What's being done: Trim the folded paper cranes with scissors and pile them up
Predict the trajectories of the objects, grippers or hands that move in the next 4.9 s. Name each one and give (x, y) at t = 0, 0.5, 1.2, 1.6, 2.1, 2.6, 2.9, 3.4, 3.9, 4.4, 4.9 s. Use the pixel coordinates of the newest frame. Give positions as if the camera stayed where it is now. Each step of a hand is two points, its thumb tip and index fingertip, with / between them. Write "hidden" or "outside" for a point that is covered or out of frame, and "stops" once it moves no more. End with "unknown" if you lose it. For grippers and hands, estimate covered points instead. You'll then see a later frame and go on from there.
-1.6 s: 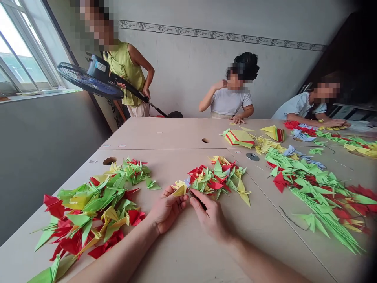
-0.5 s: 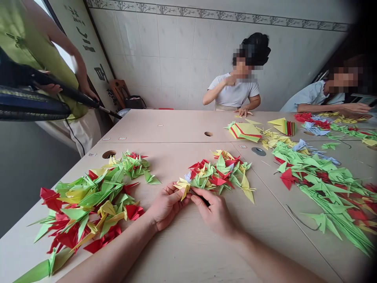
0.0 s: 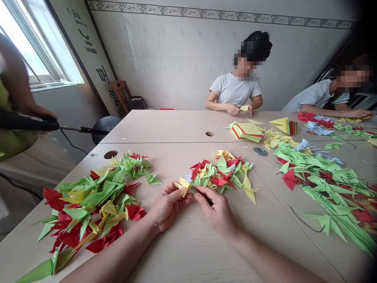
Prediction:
black thread snips: (204, 196) (202, 199) (199, 198) (203, 199) (206, 200) (217, 190) (215, 199) (208, 207) (200, 209) (200, 203) (201, 203)
yellow paper crane: (184, 186) (187, 189) (189, 193) (188, 191) (192, 198) (202, 184) (195, 197) stops
green paper crane: (153, 179) (153, 179) (153, 179) (153, 179) (153, 179) (153, 179) (153, 179) (166, 187) (181, 195) (185, 194) (188, 193)
left hand: (187, 188)/(184, 187) (189, 190)/(186, 188) (194, 193)/(190, 192) (192, 192)/(190, 190) (196, 196)/(195, 193) (192, 196)/(191, 190) (186, 196)/(191, 191) (155, 192)/(162, 182) (176, 194)/(183, 187) (183, 198)/(185, 196) (186, 196)/(188, 195)
right hand: (197, 194)/(192, 186) (196, 198)/(189, 188) (196, 197)/(188, 193) (196, 199)/(191, 188) (198, 197)/(197, 200) (207, 185)/(207, 184) (203, 195)/(202, 191) (197, 205)/(195, 202) (193, 207)/(189, 204) (194, 203)/(188, 191) (195, 201)/(189, 198)

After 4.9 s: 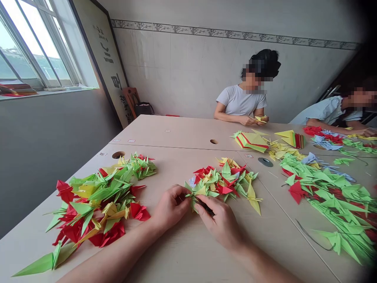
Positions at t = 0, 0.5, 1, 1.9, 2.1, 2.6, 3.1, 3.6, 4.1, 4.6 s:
black thread snips: (205, 207) (203, 205) (209, 204) (209, 203) (209, 204) (202, 213) (199, 214) (200, 215) (205, 208) (203, 206)
left hand: (191, 199)/(192, 198) (194, 200)/(194, 201) (191, 192)/(188, 190) (194, 195)/(191, 194) (194, 196)/(191, 194) (189, 189)/(186, 182) (166, 178)/(169, 175) (139, 185)/(138, 189) (186, 189)/(184, 182) (192, 190)/(192, 193)
right hand: (199, 205)/(194, 201) (200, 204)/(194, 202) (202, 201)/(197, 193) (202, 201)/(196, 197) (202, 201)/(196, 196) (193, 215)/(189, 205) (192, 216)/(187, 206) (192, 218)/(188, 206) (196, 209)/(192, 199) (198, 206)/(192, 198)

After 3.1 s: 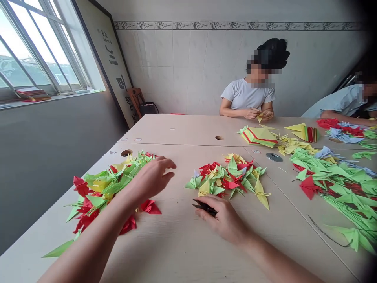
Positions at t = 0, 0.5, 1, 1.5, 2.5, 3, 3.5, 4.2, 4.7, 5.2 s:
black thread snips: (205, 208) (206, 209) (211, 202) (209, 200) (208, 201) (207, 200) (219, 196) (217, 202) (216, 201) (212, 203)
red paper crane: hidden hidden (190, 192) (194, 196) (198, 201) (198, 202) (198, 184) (198, 186) (197, 188) (192, 180)
left hand: (172, 173)/(174, 171) (147, 181)/(146, 185) (191, 183)/(189, 177) (198, 184)/(197, 187) (201, 189)/(201, 192) (201, 189)/(202, 192) (193, 182)/(195, 179) (198, 188)/(198, 184) (199, 189)/(198, 185) (194, 180)/(193, 181)
right hand: (198, 210)/(194, 200) (198, 211)/(194, 200) (202, 203)/(198, 193) (204, 200)/(197, 193) (205, 200)/(199, 197) (205, 200)/(199, 199) (210, 194)/(206, 185) (207, 198)/(202, 194) (208, 198)/(202, 192) (203, 202)/(198, 197)

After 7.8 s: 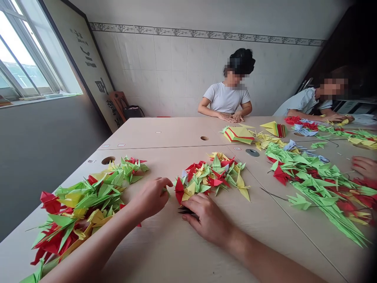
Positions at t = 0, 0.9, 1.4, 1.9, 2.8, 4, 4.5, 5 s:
green paper crane: hidden (170, 190) (170, 187) (176, 184) (186, 195) (190, 204) (189, 204) (192, 208)
left hand: (165, 190)/(173, 187) (172, 191)/(177, 192) (175, 188)/(177, 190) (182, 185)/(179, 184) (192, 201)/(190, 201) (192, 209)/(190, 196) (189, 208)/(190, 201) (190, 212)/(195, 193)
right hand: (184, 216)/(180, 208) (198, 198)/(191, 194) unknown

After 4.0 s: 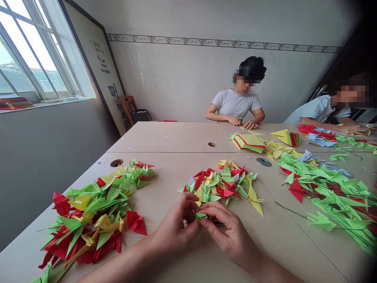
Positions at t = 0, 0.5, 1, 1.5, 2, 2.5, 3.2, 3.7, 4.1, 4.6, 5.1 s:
black thread snips: (205, 223) (205, 223) (205, 223) (205, 223) (205, 223) (205, 223) (200, 219) (214, 204) (213, 208) stops
green paper crane: (200, 215) (199, 214) (202, 219) (202, 203) (207, 212) (197, 206) (186, 191) (188, 192) (196, 202) stops
left hand: (202, 221)/(200, 206) (199, 219)/(200, 211) (200, 223)/(206, 203) (205, 215)/(202, 210) (205, 218)/(210, 210) (197, 203)/(195, 203) (187, 195)/(189, 196) (191, 197)/(189, 194) (200, 205)/(198, 204) (200, 207)/(198, 205) (200, 207)/(198, 208)
right hand: (205, 220)/(200, 216) (210, 218)/(204, 209) (211, 217)/(204, 220) (214, 215)/(209, 201) (213, 215)/(207, 215) (209, 216)/(202, 209) (205, 225)/(200, 224) (215, 208)/(205, 195) (214, 212)/(203, 198) (213, 213)/(203, 199) (214, 213)/(203, 201)

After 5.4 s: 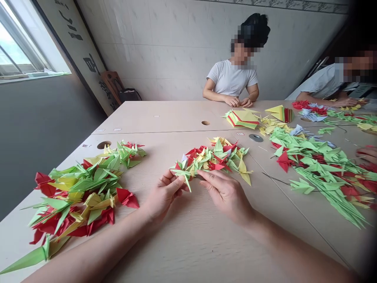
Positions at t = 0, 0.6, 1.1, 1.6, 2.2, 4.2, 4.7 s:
black thread snips: (201, 178) (204, 186) (203, 187) (203, 187) (200, 185) (205, 182) (204, 188)
green paper crane: (185, 175) hidden hidden (181, 189) (181, 189) hidden hidden
large heap of paper cranes: (82, 193) (82, 193) (82, 193) (82, 193) (96, 193) (112, 182) (110, 183)
left hand: (188, 177)/(187, 179) (183, 186)/(189, 180) (183, 188)/(190, 179) (134, 165)/(146, 156) (39, 157)/(66, 153) (84, 138)/(98, 142) (46, 168)/(66, 159)
right hand: (205, 181)/(194, 171) (202, 187)/(197, 179) (202, 188)/(197, 179) (200, 188)/(196, 180) (200, 185)/(195, 179) (205, 191)/(198, 183) (208, 191)/(202, 182)

